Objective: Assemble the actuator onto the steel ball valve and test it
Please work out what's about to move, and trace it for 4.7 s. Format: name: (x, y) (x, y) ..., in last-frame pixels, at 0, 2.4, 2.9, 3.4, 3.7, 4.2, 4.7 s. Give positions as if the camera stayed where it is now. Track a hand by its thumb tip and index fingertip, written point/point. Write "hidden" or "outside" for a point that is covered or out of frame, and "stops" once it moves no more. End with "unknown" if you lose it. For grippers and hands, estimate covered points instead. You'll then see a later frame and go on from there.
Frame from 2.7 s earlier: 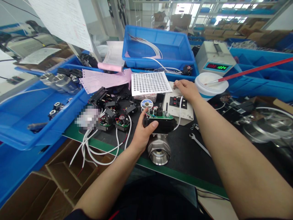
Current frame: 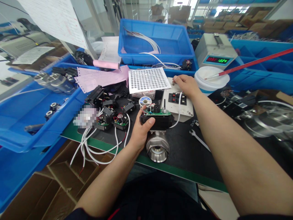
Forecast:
black actuator with green circuit board on steel ball valve: (157, 127) (177, 164) (167, 157) (156, 149) (156, 149) hidden hidden
metal tweezers: hidden (229, 139) (230, 127) (231, 111) (163, 68) (150, 68) (150, 69)
left hand: (152, 118)/(146, 106) (177, 204)/(176, 144) unknown
right hand: (175, 77)/(173, 83) (230, 143)/(222, 135) unknown

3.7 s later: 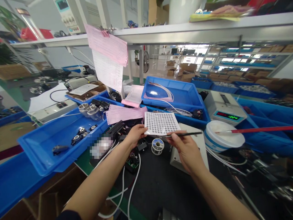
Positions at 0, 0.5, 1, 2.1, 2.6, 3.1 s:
black actuator with green circuit board on steel ball valve: (170, 216) hidden hidden outside outside outside
metal tweezers: (182, 134) (170, 125) (170, 126) outside outside outside
left hand: (149, 128)/(148, 127) (154, 131)/(153, 126) (153, 131)/(153, 126) outside/(193, 204) outside/(203, 218) outside
right hand: (174, 134)/(174, 133) (163, 124)/(164, 125) (162, 126)/(163, 126) (250, 218)/(245, 219) outside outside

